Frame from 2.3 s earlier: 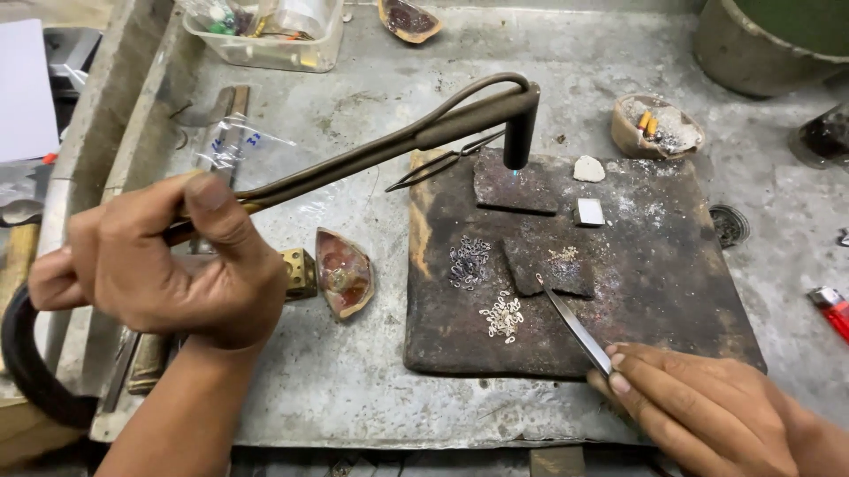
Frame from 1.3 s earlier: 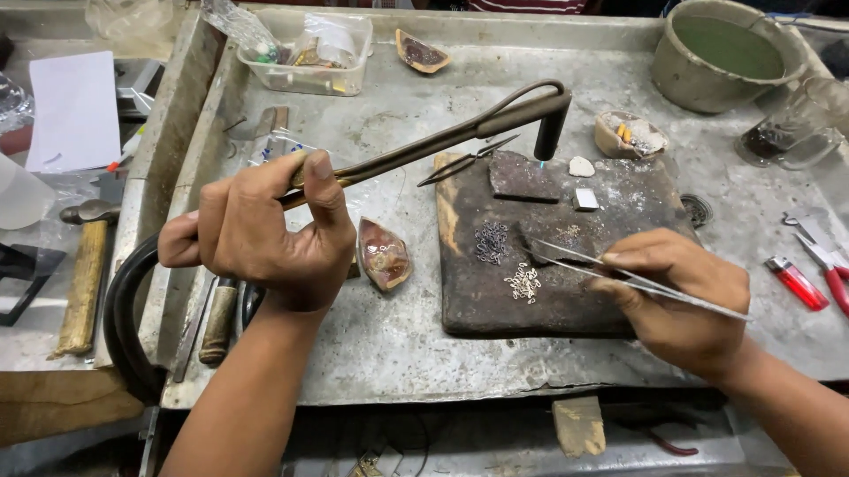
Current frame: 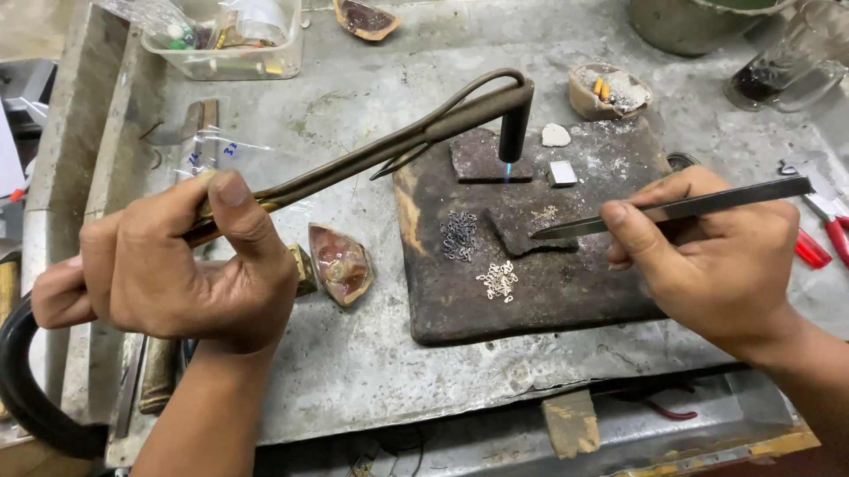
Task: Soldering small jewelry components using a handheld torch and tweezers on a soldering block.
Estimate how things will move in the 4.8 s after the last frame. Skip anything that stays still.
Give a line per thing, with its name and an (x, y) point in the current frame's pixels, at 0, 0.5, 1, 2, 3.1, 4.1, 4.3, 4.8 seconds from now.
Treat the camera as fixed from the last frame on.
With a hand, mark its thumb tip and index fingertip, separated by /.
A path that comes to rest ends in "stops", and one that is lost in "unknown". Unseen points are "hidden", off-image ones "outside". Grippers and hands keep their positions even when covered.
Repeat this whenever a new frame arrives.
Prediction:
brass gas torch with black hose: (358, 159) (367, 165) (389, 186) (419, 216) (450, 227) stops
long steel tweezers: (670, 212) (675, 213) (706, 207) (683, 177) (672, 172) stops
left hand: (221, 178)/(222, 197) (236, 180)/(227, 194) (248, 191)/(236, 205) (286, 208)/(272, 212) (331, 231)/(304, 219) (329, 233)/(298, 224) (327, 237)/(295, 227) (326, 228)/(304, 223)
right hand: (608, 204)/(627, 214) (610, 209)/(630, 218) (688, 218)/(676, 211) (678, 190)/(666, 179) (647, 195)/(641, 183) stops

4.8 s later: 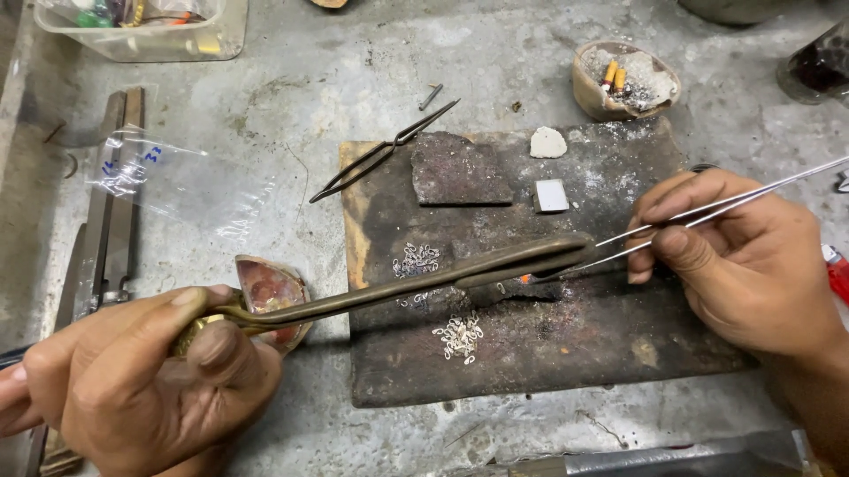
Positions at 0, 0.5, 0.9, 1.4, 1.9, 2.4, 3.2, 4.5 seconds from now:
long steel tweezers: (700, 215) (703, 215) (702, 216) (707, 220) (713, 214) (720, 210) (701, 286) (678, 206)
left hand: (199, 314)/(189, 291) (175, 324)/(165, 296) (138, 347)/(119, 312) (167, 316)/(166, 296) (206, 315)/(191, 290) (192, 313)/(184, 288) (186, 296)/(179, 296) (197, 299)/(188, 293)
right hand: (660, 240)/(651, 221) (658, 241)/(653, 223) (661, 243)/(652, 224) (658, 245)/(654, 225) (705, 228)/(697, 207) (721, 222)/(722, 196) (671, 311)/(670, 293) (650, 216)/(647, 220)

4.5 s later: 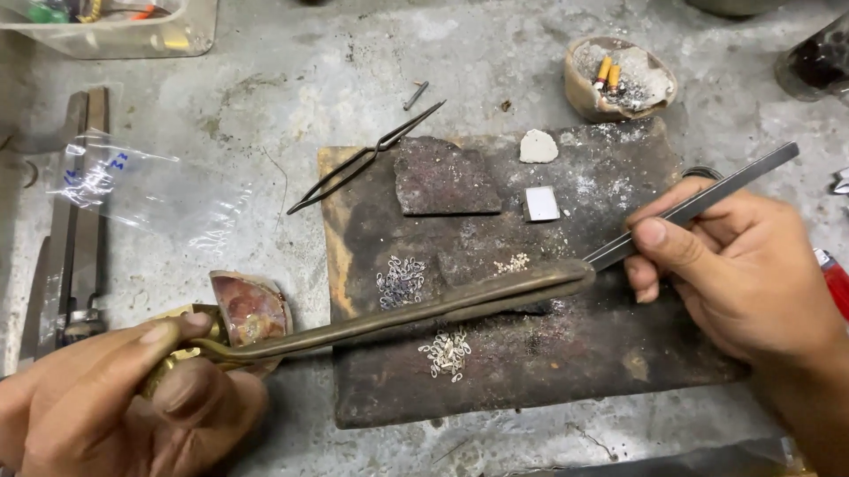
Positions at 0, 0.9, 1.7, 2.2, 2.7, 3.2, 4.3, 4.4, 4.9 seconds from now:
brass gas torch with black hose: (378, 322) (385, 325) (333, 307) (340, 306) (337, 294) (357, 312) (378, 320) stops
long steel tweezers: (670, 219) (672, 215) (714, 185) (709, 188) (711, 186) (680, 220) stops
left hand: (161, 334)/(149, 330) (198, 355)/(170, 332) (13, 430)/(76, 383) (34, 406)/(85, 331) (55, 369)/(75, 323) (159, 355)/(131, 332) (176, 355)/(145, 332) (179, 356)/(147, 334) (145, 373)/(138, 342)
right hand: (642, 229)/(639, 233) (644, 226)/(638, 223) (659, 182)/(666, 185) (649, 183)/(659, 192) (659, 180)/(663, 191) (631, 226)/(636, 237) (629, 227)/(643, 240) stops

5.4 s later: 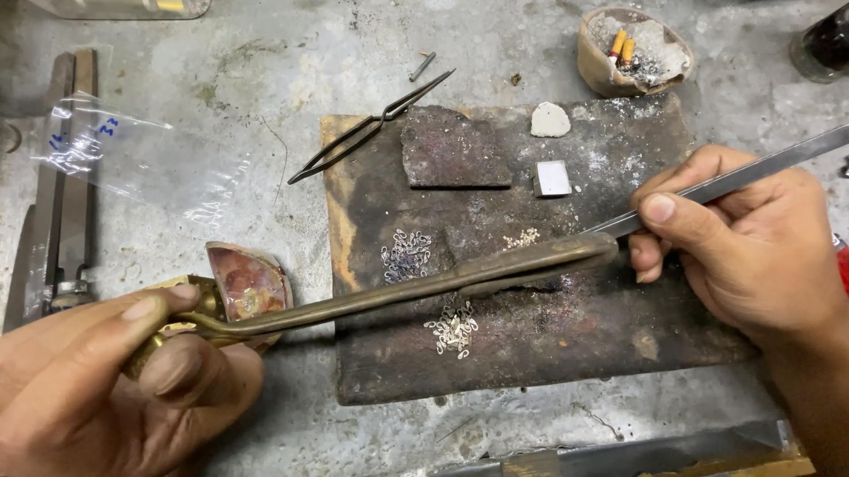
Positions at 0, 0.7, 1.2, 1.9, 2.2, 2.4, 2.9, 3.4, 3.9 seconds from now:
brass gas torch with black hose: (385, 295) (381, 294) (379, 289) (378, 290) (332, 280) (312, 268) (352, 313) (352, 307) (349, 300)
long steel tweezers: (700, 193) (699, 193) (698, 191) (695, 191) (712, 226) (673, 335) (573, 370) stops
left hand: (163, 332)/(140, 306) (142, 329)/(124, 299) (127, 329)/(105, 301) (132, 324)/(94, 304) (21, 323)/(26, 302) (42, 299)/(11, 289) (71, 334)/(47, 342) (76, 317)/(60, 316) (101, 313)/(67, 316)
right hand: (646, 201)/(661, 213) (643, 202)/(657, 212) (646, 199)/(656, 211) (644, 198)/(654, 210) (700, 234)/(702, 220) (703, 356)/(668, 319) (607, 431)/(589, 377) (602, 427)/(588, 379) (616, 426)/(594, 372)

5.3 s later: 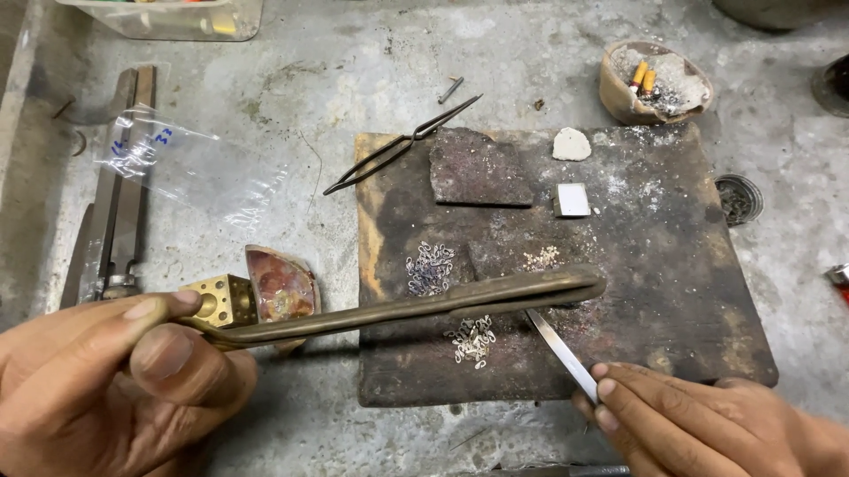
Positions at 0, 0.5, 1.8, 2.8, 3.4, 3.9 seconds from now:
left hand: (158, 309)/(143, 315) (147, 307)/(131, 313) (160, 301)/(150, 310) (153, 313)/(141, 309) (155, 311)/(131, 298) (140, 306)/(132, 304)
right hand: (625, 435)/(613, 386) (649, 446)/(611, 384) (622, 431)/(611, 390) (640, 444)/(614, 383) (631, 443)/(611, 400) (623, 433)/(612, 389)

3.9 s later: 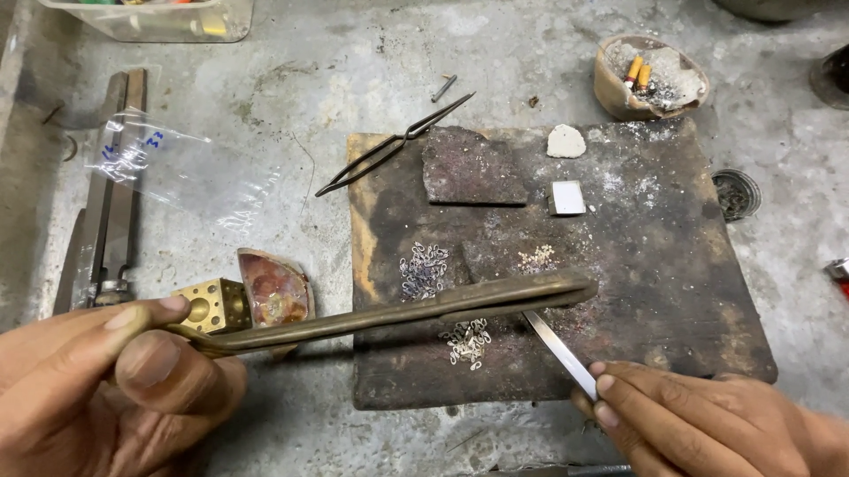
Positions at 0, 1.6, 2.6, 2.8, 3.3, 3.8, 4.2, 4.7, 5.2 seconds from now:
brass gas torch with black hose: (378, 317) (337, 270) (246, 182) (211, 204) (163, 248) (160, 258) (204, 255) (271, 230) (323, 250)
long steel tweezers: (585, 380) (587, 380) (595, 394) (614, 439) (594, 436) (559, 440) (697, 336) (663, 343) (694, 281)
small silver chain link: hidden (512, 291) (512, 294) (506, 310) hidden hidden hidden hidden hidden
left hand: (127, 312)/(119, 310) (51, 311)/(75, 301) outside outside outside outside outside (28, 263)/(74, 267) (102, 264)/(134, 278)
right hand: (621, 432)/(610, 388) (614, 428)/(606, 402) (626, 460)/(615, 420) (600, 457)/(611, 439) (587, 443)/(571, 410) (494, 423)/(524, 402) (631, 345)/(636, 321) (604, 354)/(617, 331) (666, 289)/(671, 279)

